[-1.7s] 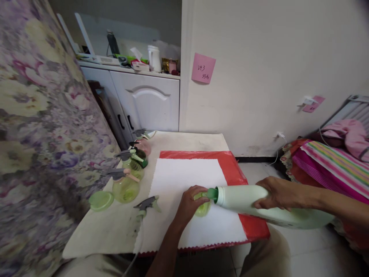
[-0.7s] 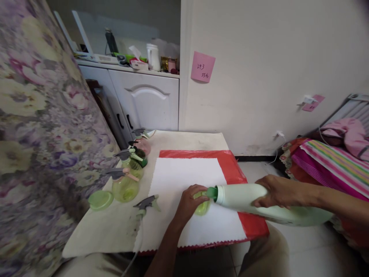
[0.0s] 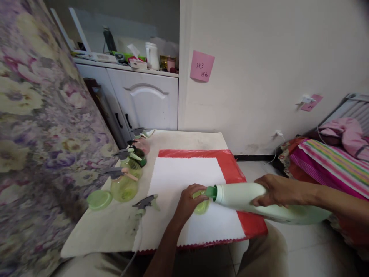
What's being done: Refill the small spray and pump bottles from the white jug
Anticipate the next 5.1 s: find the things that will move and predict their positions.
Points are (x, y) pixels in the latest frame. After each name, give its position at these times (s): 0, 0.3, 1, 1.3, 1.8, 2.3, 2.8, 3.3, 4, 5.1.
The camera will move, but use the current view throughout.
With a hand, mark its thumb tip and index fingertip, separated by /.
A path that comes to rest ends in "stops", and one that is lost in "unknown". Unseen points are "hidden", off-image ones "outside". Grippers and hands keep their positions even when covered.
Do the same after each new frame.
white detergent jug with green spout: (269, 202) (269, 202) (268, 207) (267, 210) (264, 207) (232, 178) (220, 173) (220, 177) stops
grey spray head with pale green trigger: (146, 203) (146, 203) (146, 203) (146, 203) (146, 203) (146, 203) (146, 203) (146, 208) (146, 207) (154, 200)
left hand: (208, 197)/(208, 191) (207, 197)/(208, 191) (207, 197)/(208, 191) (208, 197)/(209, 191) (207, 196)/(209, 188) (207, 194)/(209, 189) (190, 195)/(189, 188) (149, 219)/(147, 217) (157, 220)/(158, 216) (158, 210)/(151, 217)
right hand: (256, 204)/(260, 201) (255, 204)/(261, 201) (255, 207)/(260, 206) (256, 210)/(258, 207) (272, 195)/(277, 202) (245, 180)/(248, 190) (230, 179)/(231, 187) (232, 186)/(230, 186) (240, 201)/(242, 195) (202, 213)/(206, 193)

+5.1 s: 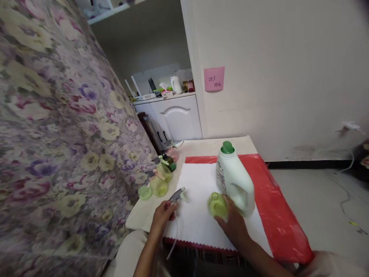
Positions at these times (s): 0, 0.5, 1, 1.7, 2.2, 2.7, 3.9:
small yellow-green bottle: (217, 205) (216, 206) (215, 216) (215, 220) (216, 220) (216, 222) (218, 233)
grey spray head with pale green trigger: (178, 195) (183, 191) (168, 177) (189, 184) (203, 195) stops
left hand: (178, 202)/(174, 208) (188, 200)/(183, 195) (178, 185)/(169, 181) (198, 193)/(189, 185) (213, 205)/(202, 191) (213, 208)/(202, 194) (210, 207)/(209, 196)
right hand: (219, 215)/(223, 196) (217, 215)/(220, 194) (217, 230)/(218, 203) (216, 237)/(216, 206) (217, 235)/(216, 204) (217, 237)/(215, 204) (221, 247)/(212, 209)

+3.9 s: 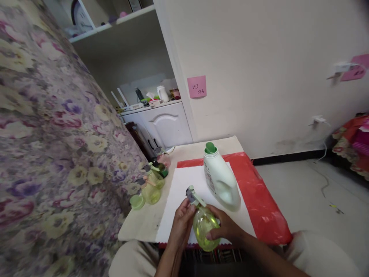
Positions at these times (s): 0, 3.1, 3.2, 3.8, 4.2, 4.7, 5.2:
small yellow-green bottle: (206, 229) (213, 225) (205, 219) (210, 221) (208, 223) (208, 224) (204, 219)
grey spray head with pale green trigger: (193, 196) (189, 199) (182, 197) (190, 200) (191, 200) (192, 199) (186, 199)
left hand: (196, 206)/(197, 197) (196, 202)/(198, 199) (188, 200)/(189, 196) (195, 203)/(198, 198) unknown
right hand: (208, 242)/(200, 209) (208, 209)/(201, 221) (212, 203)/(198, 210) (213, 202)/(200, 223) (212, 203)/(197, 223) (211, 203)/(197, 219) (211, 205)/(199, 223)

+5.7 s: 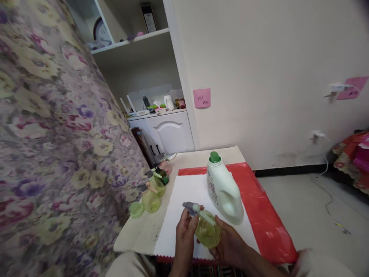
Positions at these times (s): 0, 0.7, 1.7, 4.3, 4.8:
small yellow-green bottle: (208, 230) (210, 235) (211, 255) (239, 164) (239, 164)
grey spray head with pale green trigger: (193, 209) (198, 209) (200, 220) (238, 150) (238, 150)
left hand: (198, 214)/(199, 207) (201, 217)/(201, 208) (201, 226)/(207, 219) unknown
right hand: (215, 214)/(201, 229) (214, 216)/(203, 236) outside/(202, 241) (237, 164)/(242, 159) (241, 161)/(242, 159)

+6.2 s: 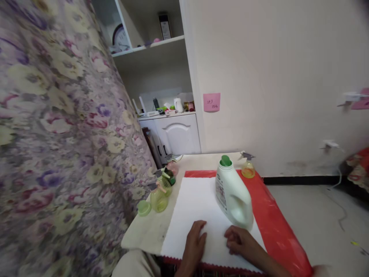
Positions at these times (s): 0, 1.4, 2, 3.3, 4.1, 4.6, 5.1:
ribbed yellow-green bottle: (159, 200) hidden (218, 251) (221, 256) (219, 250) (222, 256) (223, 257)
grey spray head with peach trigger: (155, 185) hidden (202, 210) (201, 212) (197, 213) (197, 215) (198, 219)
right hand: (227, 245)/(227, 240) (226, 248)/(223, 242) outside/(213, 232) outside/(213, 240) outside/(214, 232) outside/(214, 240) outside/(216, 242)

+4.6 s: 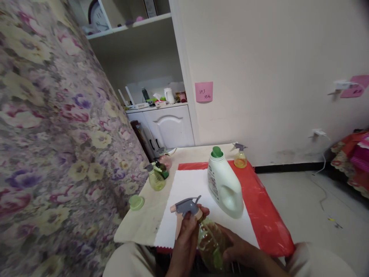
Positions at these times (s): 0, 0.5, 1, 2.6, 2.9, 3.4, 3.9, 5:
white detergent jug with green spout: (224, 183) (224, 183) (224, 183) (224, 183) (224, 183) (224, 183) (224, 183) (251, 201)
ribbed yellow-green bottle: (212, 245) (213, 246) (210, 239) (203, 208) stops
grey spray head with peach trigger: (186, 208) (186, 212) hidden (174, 200) (174, 200) (174, 200) (175, 201) (171, 199)
right hand: (226, 266)/(204, 231) (228, 265)/(206, 232) (223, 266)/(206, 227) (200, 221)/(206, 197) (201, 225)/(209, 198) (240, 200)/(248, 191) (226, 190)/(230, 191) (251, 198)/(253, 191)

